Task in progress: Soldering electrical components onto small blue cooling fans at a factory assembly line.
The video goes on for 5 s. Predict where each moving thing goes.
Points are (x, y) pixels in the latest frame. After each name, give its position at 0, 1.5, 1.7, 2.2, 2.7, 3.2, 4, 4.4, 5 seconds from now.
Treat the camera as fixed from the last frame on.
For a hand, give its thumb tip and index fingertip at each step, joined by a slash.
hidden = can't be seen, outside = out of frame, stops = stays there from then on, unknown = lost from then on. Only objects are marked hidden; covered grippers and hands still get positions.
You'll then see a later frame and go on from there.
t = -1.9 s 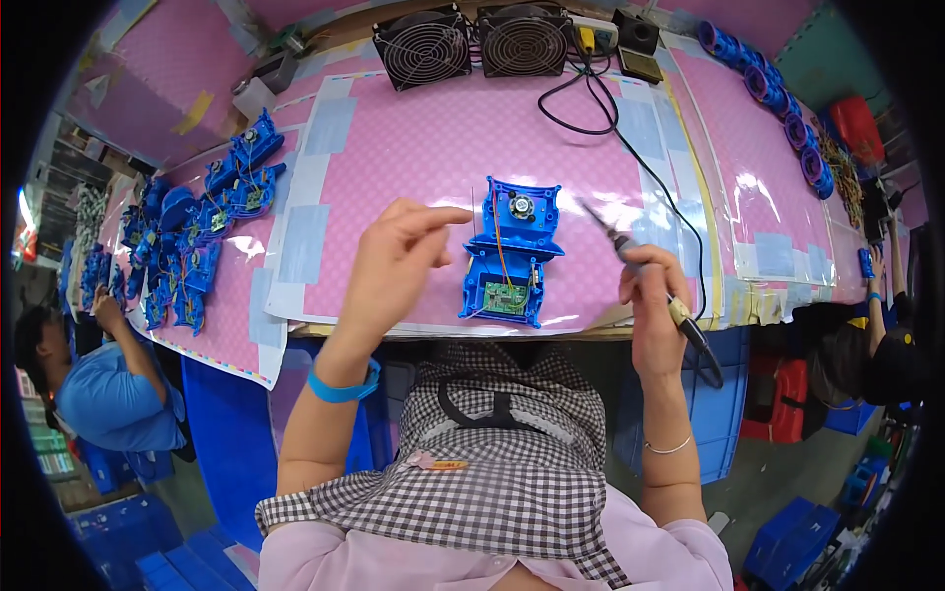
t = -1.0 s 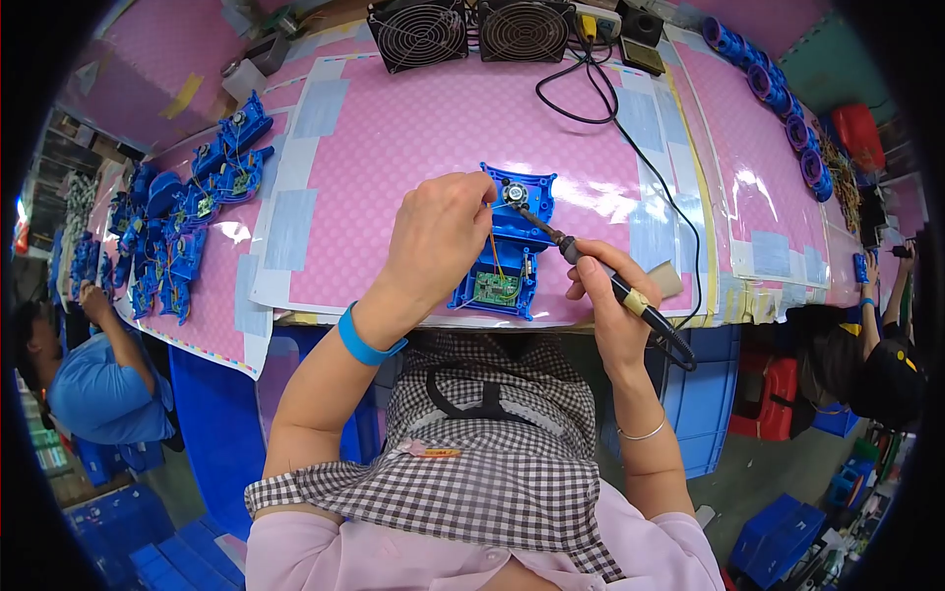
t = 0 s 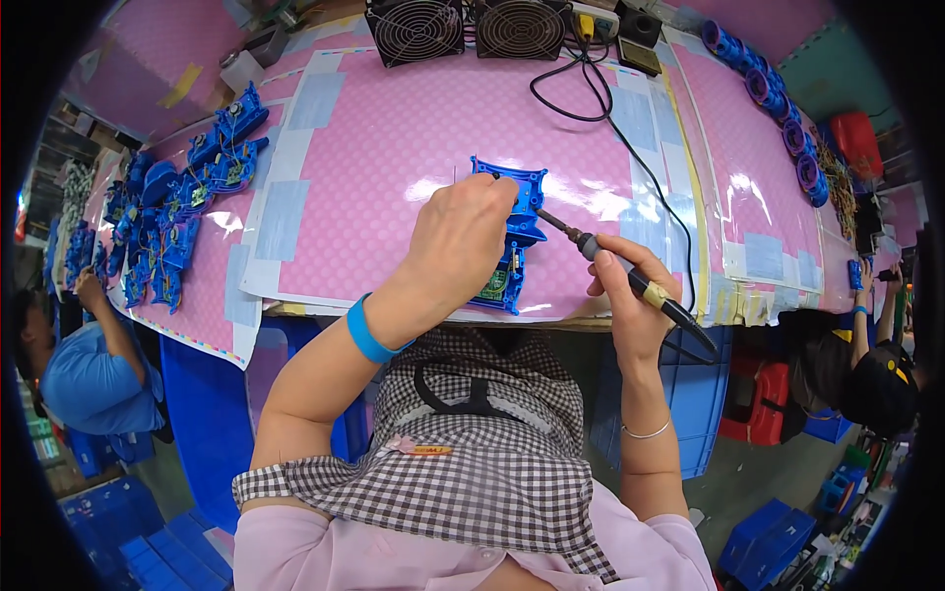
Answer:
soldering iron: (620, 267) hidden hidden (620, 263) (613, 267) (630, 268) (646, 269) (621, 272) (594, 264)
left hand: (496, 209)/(496, 209) (503, 208)/(502, 199) (501, 217)/(499, 214) (503, 217)/(502, 208) (504, 218)/(501, 208) (503, 216)/(500, 210) (487, 190)/(486, 180) (476, 192)/(463, 183) (487, 209)/(486, 198)

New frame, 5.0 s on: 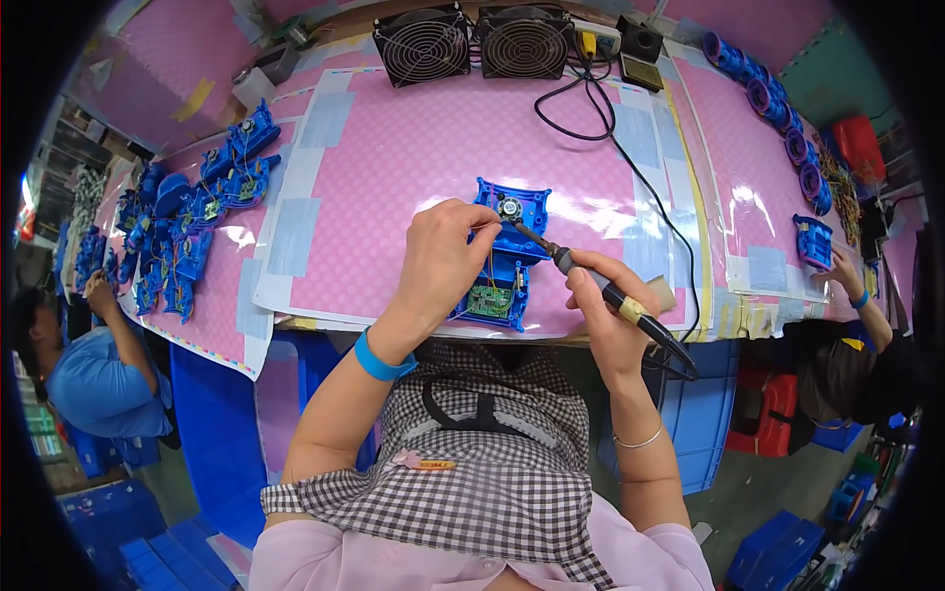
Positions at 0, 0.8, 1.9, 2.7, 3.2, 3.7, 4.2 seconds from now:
soldering iron: (596, 281) (641, 278) (451, 291) (793, 280) (803, 251) (799, 233) (641, 235)
blue housing half with speaker: (511, 216) (511, 216) (412, 214) (215, 244) (224, 241) stops
blue housing half with circuit board: (492, 297) (492, 297) (397, 292) (179, 289) (214, 295) stops
blue housing half with speaker: hidden (816, 240) (816, 240) (829, 238) (801, 204) (790, 183) (543, 195)
blue housing half with circuit board: hidden (819, 262) (819, 262) (838, 259) (798, 218) (794, 201) (561, 224)
left hand: (492, 228)/(491, 217) (504, 224)/(502, 216) (262, 305)/(274, 319) (207, 285)/(198, 272) (265, 272)/(276, 294) (298, 264)/(309, 271) (497, 262)/(498, 262)
right hand: (576, 273)/(575, 251) (629, 273)/(631, 248) (421, 327)/(428, 285) (787, 245)/(806, 257) (784, 230)/(806, 237) (779, 193)/(787, 189) (622, 212)/(627, 199)

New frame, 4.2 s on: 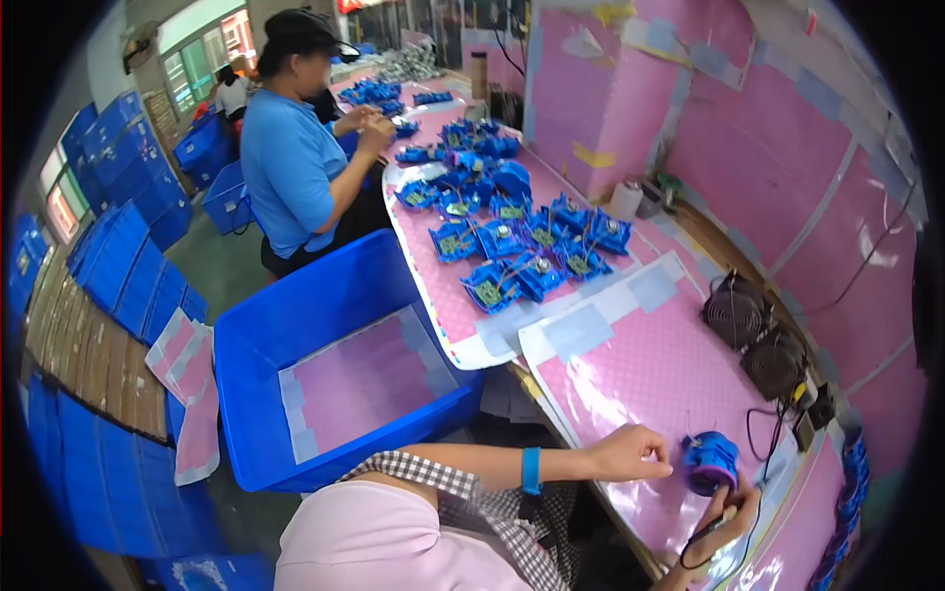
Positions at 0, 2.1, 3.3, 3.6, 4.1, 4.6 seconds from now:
soldering iron: (727, 514) (699, 505) (716, 516) (708, 509) (698, 494) (714, 506)
blue housing half with speaker: (710, 451) (686, 428) stops
blue housing half with circuit board: (710, 474) (639, 465) stops
left hand: (664, 465)/(659, 465) (662, 417)/(667, 415) (682, 418)/(683, 407) (671, 425)/(673, 416) stops
right hand: (729, 493)/(740, 488) (697, 491)/(701, 478) (718, 503)/(719, 492) (708, 497)/(711, 485) (694, 480)/(699, 468) (713, 495)/(717, 482)

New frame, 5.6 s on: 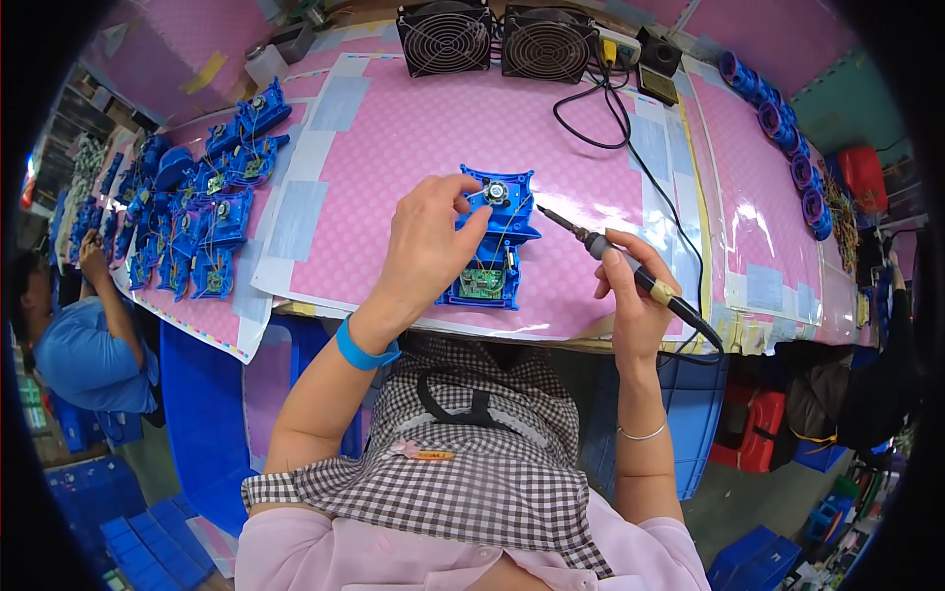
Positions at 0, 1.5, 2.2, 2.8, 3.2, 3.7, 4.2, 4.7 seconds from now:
soldering iron: (626, 264) (612, 250) (608, 252) (605, 253) (614, 254) (631, 256) (669, 268) (706, 258)
blue housing half with circuit board: (483, 279) (483, 279) (483, 279) (483, 279) (483, 279) (483, 279) (483, 279) (435, 247)
left hand: (476, 211)/(476, 197) (409, 228)/(407, 232) (496, 212)/(489, 204) (499, 220)/(498, 211) (499, 220)/(496, 213) (500, 218)/(497, 212) (492, 208)/(487, 203) (497, 240)/(490, 235)
right hand: (612, 251)/(609, 236) (592, 240)/(590, 223) unknown

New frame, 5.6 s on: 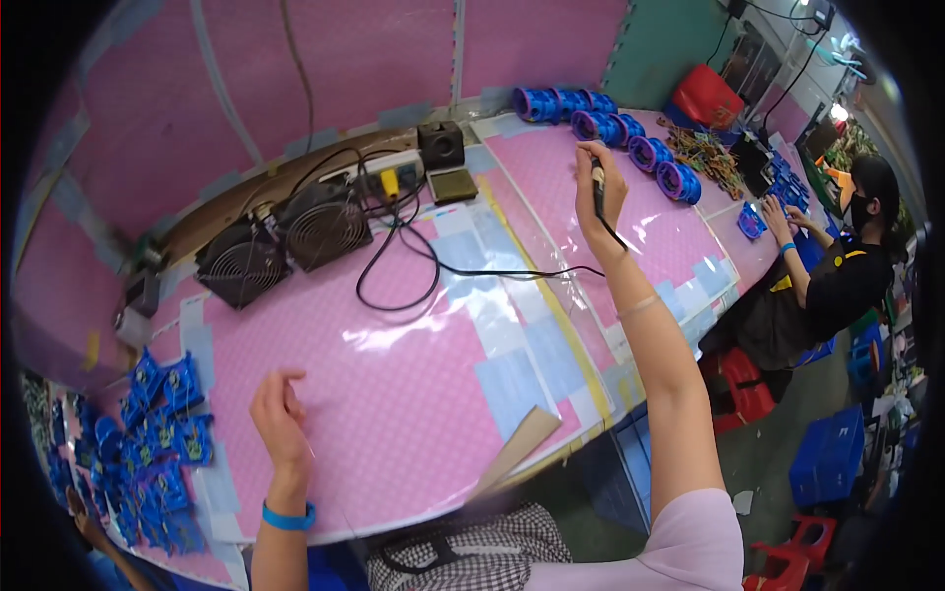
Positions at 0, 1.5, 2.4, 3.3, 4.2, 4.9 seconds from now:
soldering iron: (598, 180) (449, 362) (498, 456) (446, 444) (462, 431) (473, 428)
blue housing half with speaker: (588, 126) (343, 441) stops
blue housing half with circuit board: (604, 130) (363, 514) stops
left hand: (290, 377)/(313, 389) (349, 494)/(337, 501) (288, 461)/(298, 442) (334, 437)/(332, 425) (356, 427)/(358, 417) (318, 450)/(317, 444)
right hand: (577, 151)/(580, 144) (402, 356)/(415, 343) (491, 458)/(472, 418) (424, 449)/(417, 430) (440, 431)/(434, 417) (450, 429)/(443, 413)

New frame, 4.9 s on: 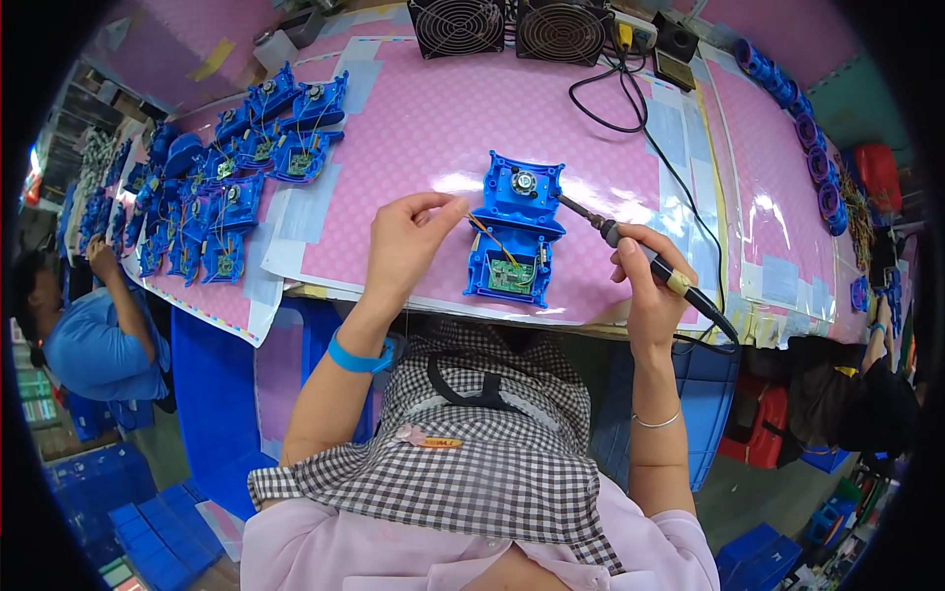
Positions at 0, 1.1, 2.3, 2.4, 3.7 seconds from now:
soldering iron: (642, 254) (651, 263) (626, 257) stops
left hand: (460, 206)/(457, 203) (433, 242)/(433, 240) (519, 193)/(520, 180) (519, 194)/(518, 187) (520, 208)/(521, 206)
right hand: (623, 242)/(621, 226) (636, 252)/(637, 234) (607, 246)/(607, 231) stops

